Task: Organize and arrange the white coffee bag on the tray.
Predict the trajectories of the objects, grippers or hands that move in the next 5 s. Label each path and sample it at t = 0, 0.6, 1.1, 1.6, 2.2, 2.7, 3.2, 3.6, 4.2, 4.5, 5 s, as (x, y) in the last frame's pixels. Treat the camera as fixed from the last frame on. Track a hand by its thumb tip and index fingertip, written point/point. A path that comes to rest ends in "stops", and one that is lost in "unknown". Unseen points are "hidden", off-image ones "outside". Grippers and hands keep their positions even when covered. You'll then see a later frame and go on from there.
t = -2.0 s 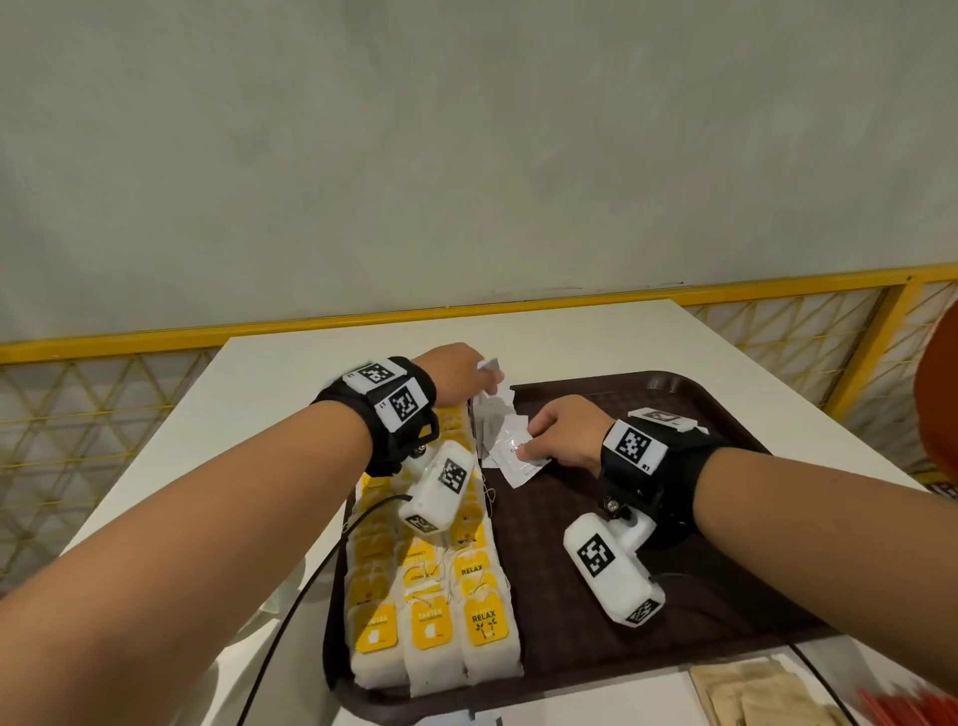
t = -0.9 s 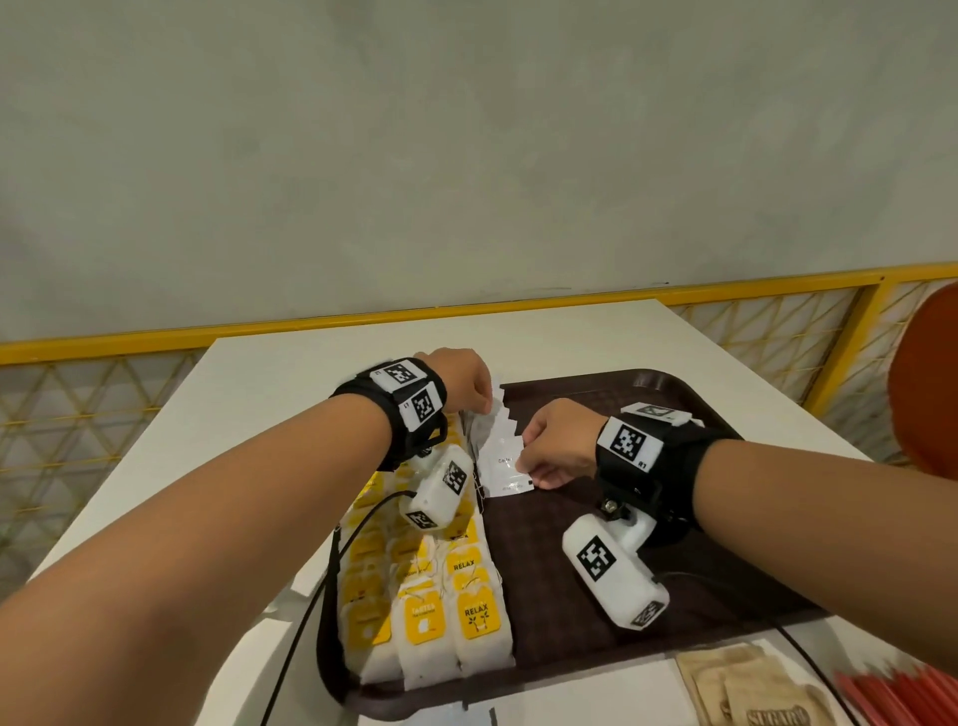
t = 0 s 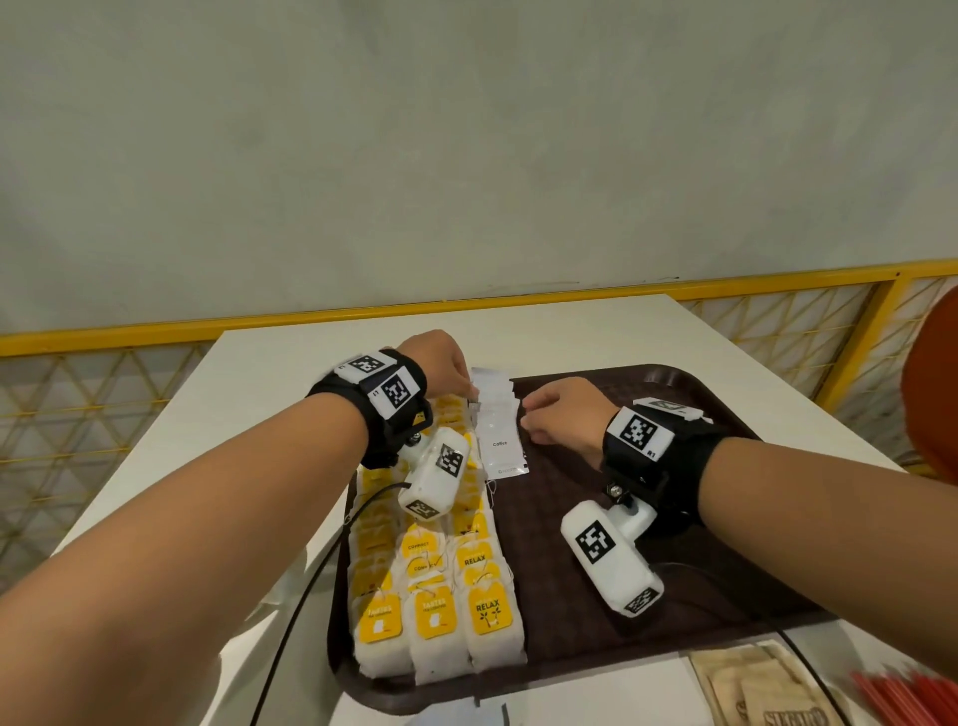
left hand: (479, 385)/(463, 388) (459, 354)/(456, 354) (475, 363)/(473, 364) (460, 355)/(460, 359) (467, 359)/(468, 362) (462, 355)/(455, 356) (465, 372)/(459, 372) (461, 354)/(459, 358) (460, 364)/(458, 368) (453, 358)/(449, 359) (474, 379)/(471, 382)
right hand: (520, 426)/(516, 415) (523, 408)/(514, 382) (515, 397)/(502, 377) (519, 401)/(502, 379) (521, 395)/(502, 379) (509, 407)/(512, 386) (490, 436)/(503, 393) (488, 419)/(503, 389) (509, 402)/(499, 376) (518, 407)/(509, 385) (518, 418)/(508, 395)

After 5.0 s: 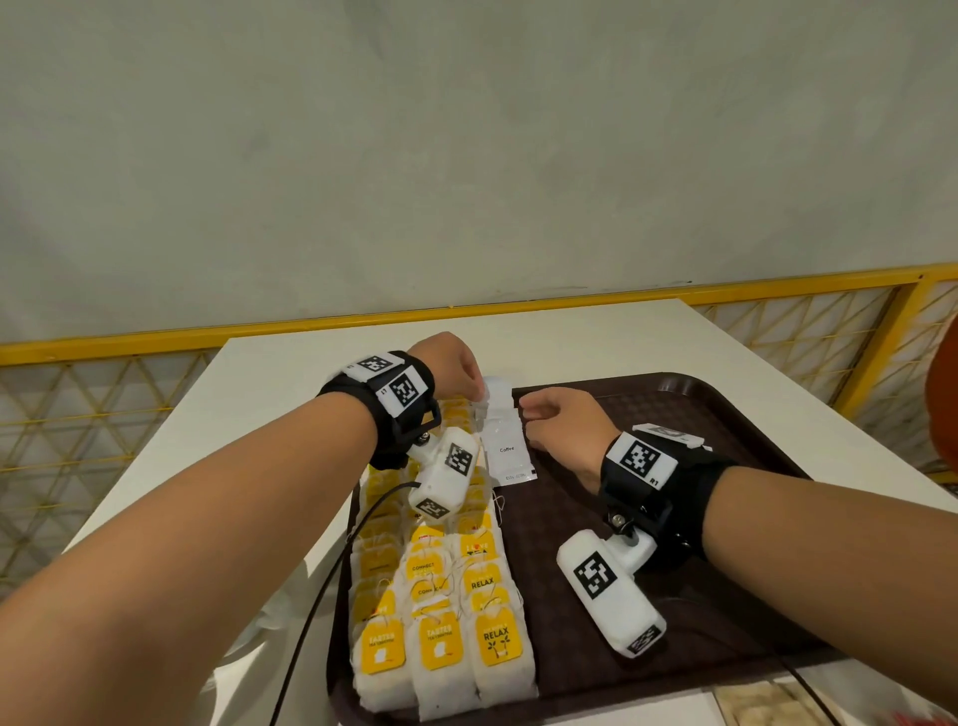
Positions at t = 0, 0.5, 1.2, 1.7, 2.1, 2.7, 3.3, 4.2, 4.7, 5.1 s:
left hand: (481, 389)/(478, 392) (489, 407)/(482, 407) (480, 393)/(467, 399) (459, 358)/(474, 361) (467, 366)/(478, 362) (468, 375)/(467, 377) (470, 373)/(460, 375) (458, 369)/(459, 375) (489, 399)/(474, 395) (482, 396)/(472, 397)
right hand: (527, 429)/(516, 405) (509, 460)/(513, 421) (513, 435)/(518, 412) (513, 415)/(506, 393) (509, 422)/(502, 399) (519, 415)/(509, 389) (519, 412)/(507, 389) (528, 433)/(514, 403) (506, 453)/(521, 423) (507, 449)/(517, 416)

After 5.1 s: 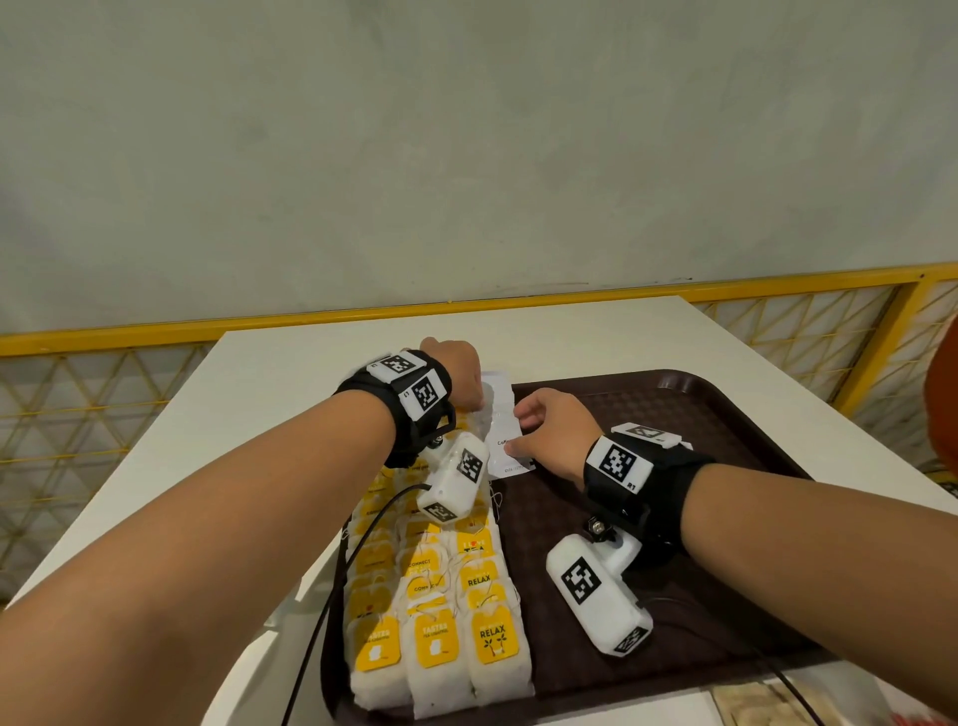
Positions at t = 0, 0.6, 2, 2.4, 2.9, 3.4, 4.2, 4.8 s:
left hand: (480, 392)/(471, 393) (488, 402)/(474, 397) (465, 371)/(458, 373) (458, 367)/(451, 369) (462, 359)/(470, 365) (447, 358)/(475, 357) (444, 362)/(473, 359) (439, 354)/(466, 353)
right hand: (505, 446)/(515, 413) (506, 444)/(516, 413) (506, 428)/(508, 404) (507, 425)/(511, 392) (508, 417)/(499, 385) (517, 410)/(509, 377) (521, 415)/(519, 383) (527, 418)/(524, 395)

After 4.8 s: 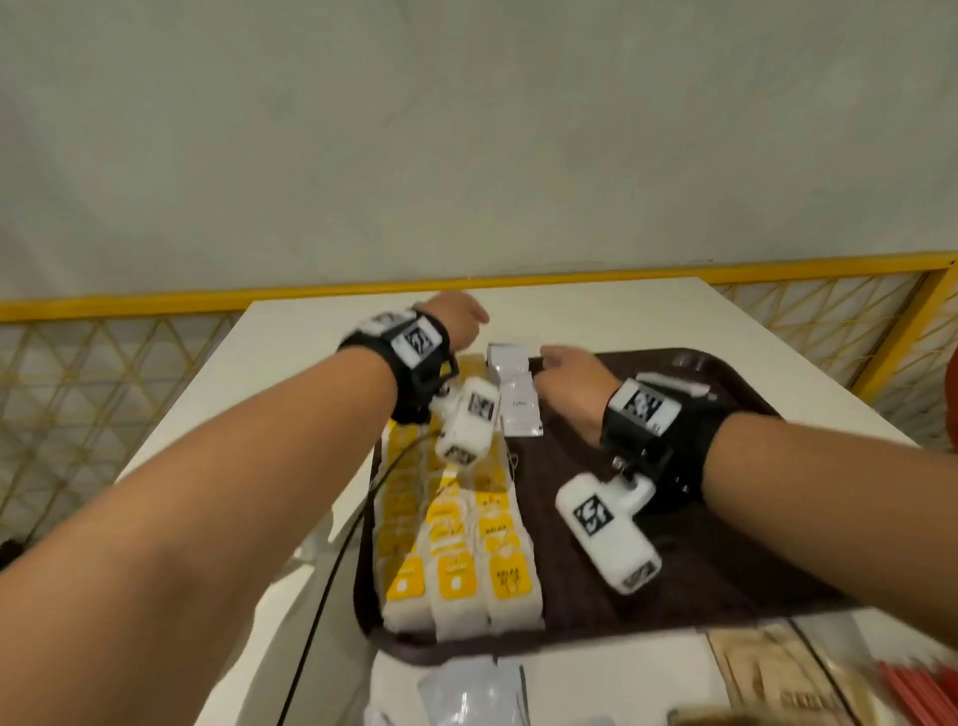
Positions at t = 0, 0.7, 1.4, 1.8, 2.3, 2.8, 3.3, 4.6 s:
bunch of white coffee sachets: hidden outside outside outside (621, 649) (642, 649) (634, 647) outside
left hand: (462, 319)/(487, 320) outside outside outside (537, 577)/(550, 586) (511, 567)/(505, 448) (542, 577)/(549, 490) (550, 544)/(592, 538)
right hand: (544, 382)/(542, 361) outside outside outside (594, 652)/(567, 580) (633, 646)/(583, 560) (620, 622)/(587, 562) outside/(542, 661)

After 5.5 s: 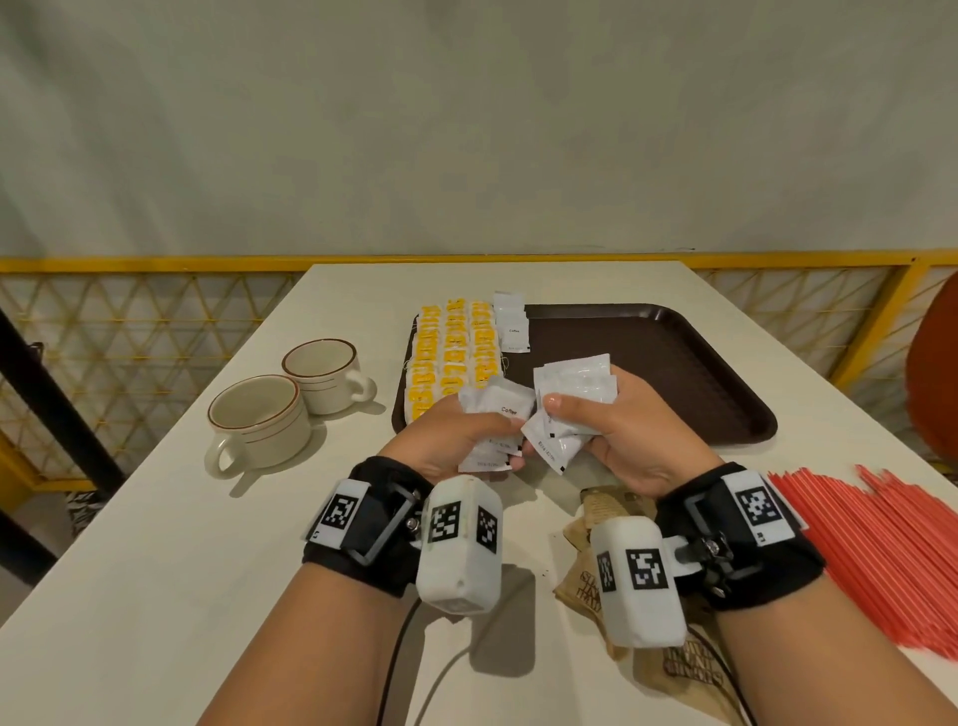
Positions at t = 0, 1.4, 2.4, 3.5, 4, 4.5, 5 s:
bunch of white coffee sachets: (539, 413) (536, 408) (535, 415) (509, 405) (497, 415) (487, 409) (480, 400)
left hand: (524, 424)/(534, 413) (551, 405)/(548, 414) (534, 435)/(541, 398) (512, 379)/(520, 373) (498, 355)/(526, 375) (454, 330)/(519, 368) (521, 386)/(516, 365)
right hand: (547, 400)/(542, 378) (536, 402)/(529, 379) (568, 395)/(547, 375) (550, 387)/(550, 379) (482, 446)/(474, 369) (470, 463)/(451, 378) (508, 413)/(479, 355)

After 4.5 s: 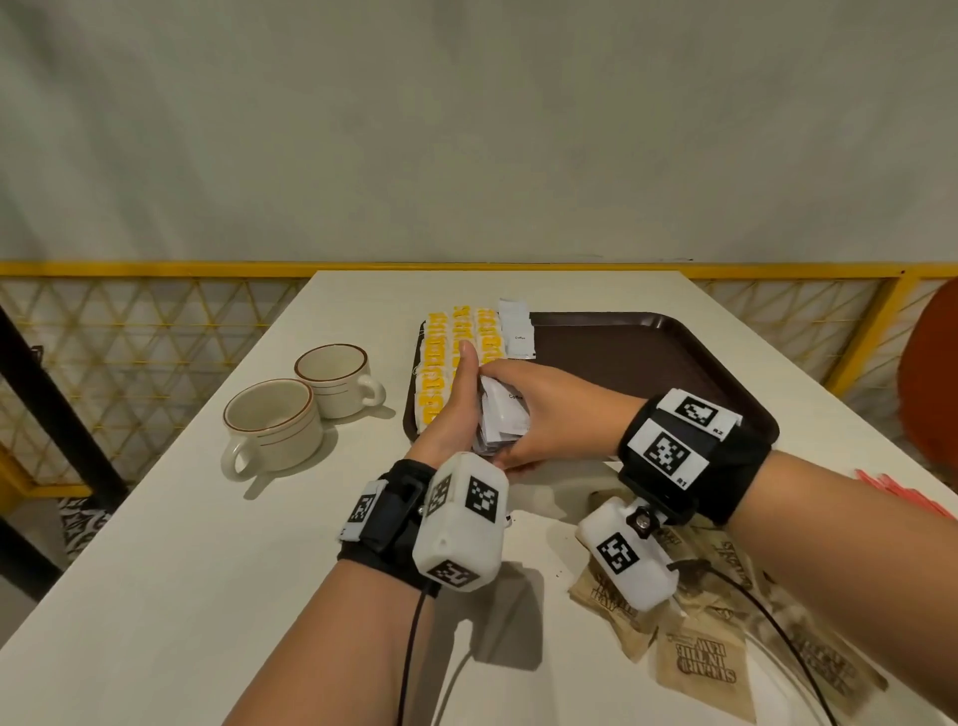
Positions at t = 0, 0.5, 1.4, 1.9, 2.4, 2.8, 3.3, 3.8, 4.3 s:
bunch of white coffee sachets: (501, 413) (496, 404) (450, 348) (443, 327) stops
white coffee sachet: hidden hidden (549, 335) (526, 348) stops
left hand: (470, 336)/(531, 374) (537, 391)/(530, 371) (478, 320)/(476, 324) (472, 296)/(473, 297) (467, 293)/(470, 297) (472, 294)/(475, 299) stops
right hand: (485, 466)/(465, 383) (524, 417)/(494, 360) (560, 339)/(557, 325) (529, 352)/(534, 334) (532, 359)/(540, 333) (527, 355)/(535, 334) (530, 353)/(534, 325) (537, 349)/(536, 335) (535, 341)/(528, 324)

